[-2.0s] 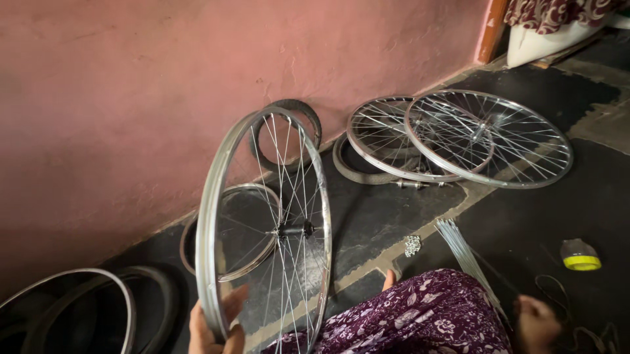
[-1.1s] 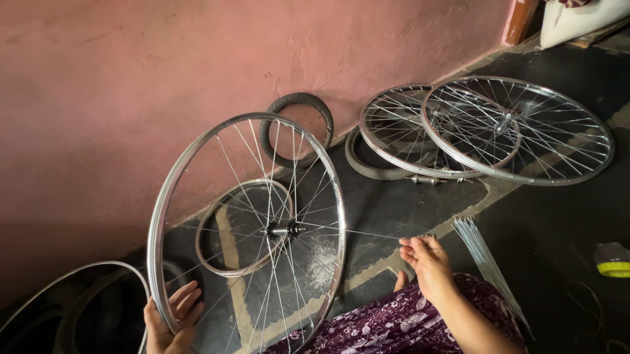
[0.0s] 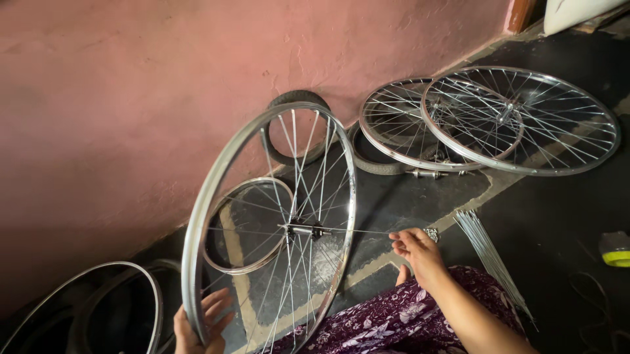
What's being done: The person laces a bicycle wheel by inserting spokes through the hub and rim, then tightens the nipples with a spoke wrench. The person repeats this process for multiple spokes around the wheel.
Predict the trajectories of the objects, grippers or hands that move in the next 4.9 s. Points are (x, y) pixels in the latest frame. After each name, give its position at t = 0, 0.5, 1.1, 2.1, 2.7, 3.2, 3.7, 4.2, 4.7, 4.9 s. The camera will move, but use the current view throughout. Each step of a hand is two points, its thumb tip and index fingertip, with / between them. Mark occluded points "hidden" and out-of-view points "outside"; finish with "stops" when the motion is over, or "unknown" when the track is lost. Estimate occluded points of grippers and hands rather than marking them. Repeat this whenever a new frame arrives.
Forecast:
partly laced silver bicycle wheel: (274, 231) (281, 231) (295, 227) (297, 228) (294, 229) (296, 227) (298, 229) (296, 229) (291, 233) (289, 232)
single thin metal spoke: (340, 230) (345, 221) (298, 223) (301, 228) (265, 238) (267, 237) (266, 236) (283, 234) (276, 298) hidden
left hand: (180, 302)/(202, 289) (228, 328)/(206, 281) (264, 318)/(238, 278) (250, 234)/(258, 223) (214, 239)/(221, 236) (213, 241)/(217, 240) (270, 227)/(228, 242) (262, 236)/(267, 226) (235, 323)/(259, 309) (282, 342)/(270, 314)
right hand: (403, 232)/(401, 233) (407, 219)/(405, 219) (329, 223)/(334, 207) (335, 221)/(331, 217) (333, 221)/(329, 216) (335, 221)/(331, 216) (338, 224)/(332, 218) (338, 224)/(333, 217) (335, 225)/(330, 215) (343, 223)/(336, 207)

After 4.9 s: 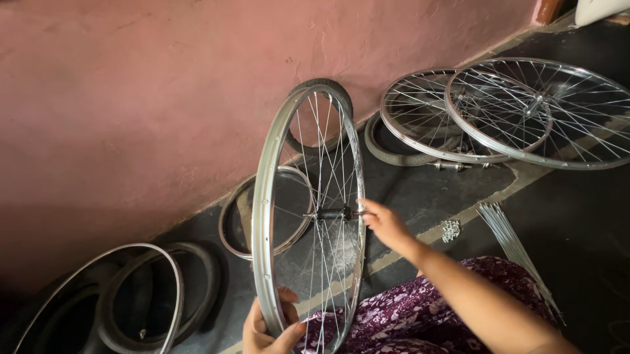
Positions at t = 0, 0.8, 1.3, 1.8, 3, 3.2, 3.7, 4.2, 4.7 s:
partly laced silver bicycle wheel: (310, 218) (290, 221) (281, 220) (313, 208) (354, 210) (356, 213) (348, 217) (355, 214) (360, 213)
left hand: (303, 324)/(290, 296) (261, 333)/(260, 325) (252, 333)/(251, 321) (314, 282)/(311, 257) (394, 259)/(397, 255) (404, 272)/(408, 268) (399, 269)/(399, 270) (398, 270)/(400, 269) (400, 252)/(404, 250)
right hand: (362, 213)/(355, 197) (444, 227)/(445, 229) (436, 228)/(435, 230) (397, 251)/(394, 263) (415, 335)/(418, 335) (420, 338)/(423, 338) (417, 341)/(421, 340) (440, 334)/(449, 333) (431, 266)/(422, 250)

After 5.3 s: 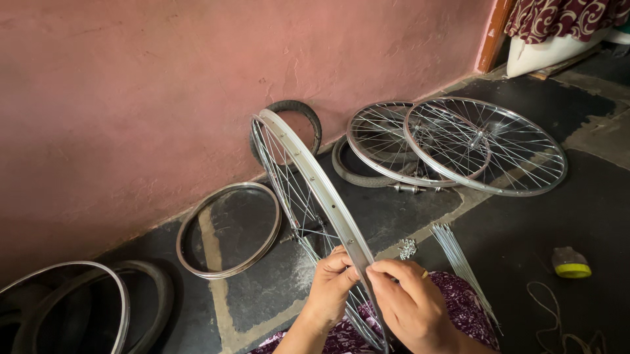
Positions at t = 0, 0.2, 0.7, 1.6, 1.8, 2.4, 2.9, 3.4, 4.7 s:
partly laced silver bicycle wheel: (321, 230) (320, 230) (316, 232) (315, 233) (315, 233) (308, 236) stops
left hand: (362, 271)/(365, 267) (361, 271)/(364, 267) (358, 271)/(363, 266) (357, 271)/(359, 267) (356, 271)/(360, 267) (355, 278)/(358, 272) (372, 305)/(370, 265) (381, 309)/(367, 261) (383, 315)/(364, 262)
right hand: (373, 279)/(373, 266) (371, 282)/(370, 269) (375, 285)/(372, 271) (369, 282)/(367, 271) (359, 286)/(361, 272) (362, 298)/(359, 283) (361, 292)/(361, 273) (367, 301)/(358, 282) (366, 302)/(363, 288)

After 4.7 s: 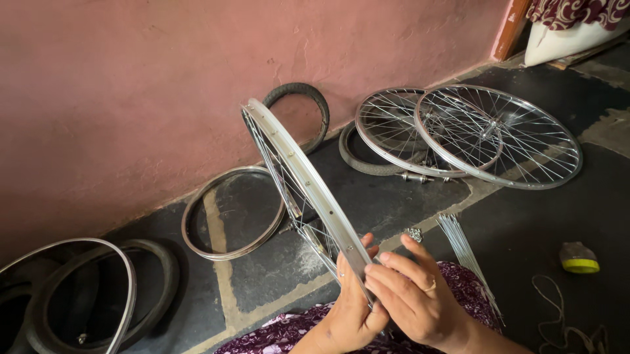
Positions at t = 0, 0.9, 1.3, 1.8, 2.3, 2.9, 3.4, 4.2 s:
left hand: (387, 302)/(370, 250) (387, 307)/(376, 255) (375, 310)/(370, 262) (364, 278)/(366, 269) (363, 276)/(370, 268) (386, 306)/(383, 256) (372, 309)/(386, 263) (394, 307)/(382, 266)
right hand: (371, 289)/(369, 275) (370, 296)/(368, 282) (369, 296)/(366, 283) (368, 293)/(372, 280) (371, 292)/(371, 279) (376, 290)/(373, 278) (375, 295)/(375, 285) (367, 299)/(368, 289)

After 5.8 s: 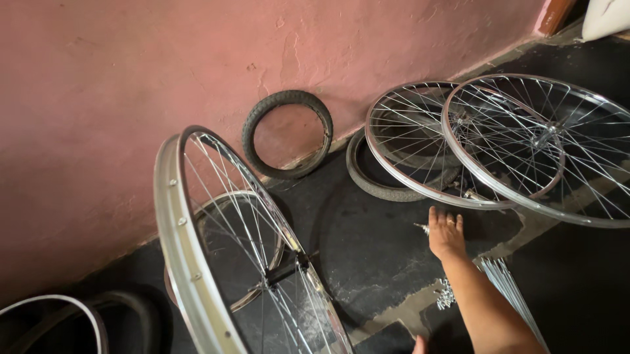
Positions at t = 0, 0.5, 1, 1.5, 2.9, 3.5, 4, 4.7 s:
partly laced silver bicycle wheel: (252, 258) (283, 262) (297, 262) (309, 262) (309, 260) (309, 262) (308, 258) (306, 256)
chrome bicycle hub with axle: (433, 229) (419, 240) outside outside outside outside outside outside
left hand: outside/(301, 318) (365, 346)/(318, 295) outside/(348, 300) outside/(362, 302) outside/(371, 322) outside/(371, 325) outside/(367, 326) outside/(356, 306)
right hand: (431, 221)/(429, 200) (411, 246)/(427, 220) outside outside outside outside outside outside

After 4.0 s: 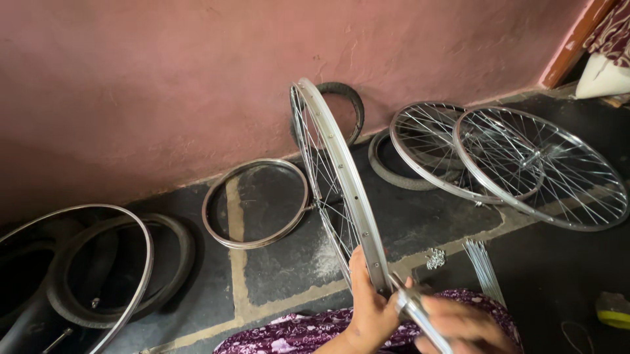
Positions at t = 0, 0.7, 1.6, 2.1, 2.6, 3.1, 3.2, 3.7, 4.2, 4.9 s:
partly laced silver bicycle wheel: (341, 199) (338, 198) (340, 222) (346, 223) (349, 222) stops
chrome bicycle hub with axle: (425, 323) (489, 321) (431, 326) (435, 324) (498, 326) (467, 320) (447, 299) (468, 324) (478, 344) (493, 326)
left hand: (405, 284)/(378, 250) (400, 288)/(370, 240) (376, 269)/(378, 264) (385, 266)/(392, 262) (418, 307)/(394, 246) (425, 310)/(399, 247) (426, 308)/(399, 245) (423, 312)/(396, 249) (421, 313)/(396, 248) (399, 290)/(400, 266)
right hand: (442, 339)/(435, 313) (506, 308)/(484, 289) (404, 338)/(422, 323) (407, 338)/(420, 323) (493, 329)/(531, 307) (459, 327)/(502, 306) (455, 320)/(496, 303) (451, 320)/(491, 300) (458, 331)/(485, 308) (480, 333)/(527, 322)

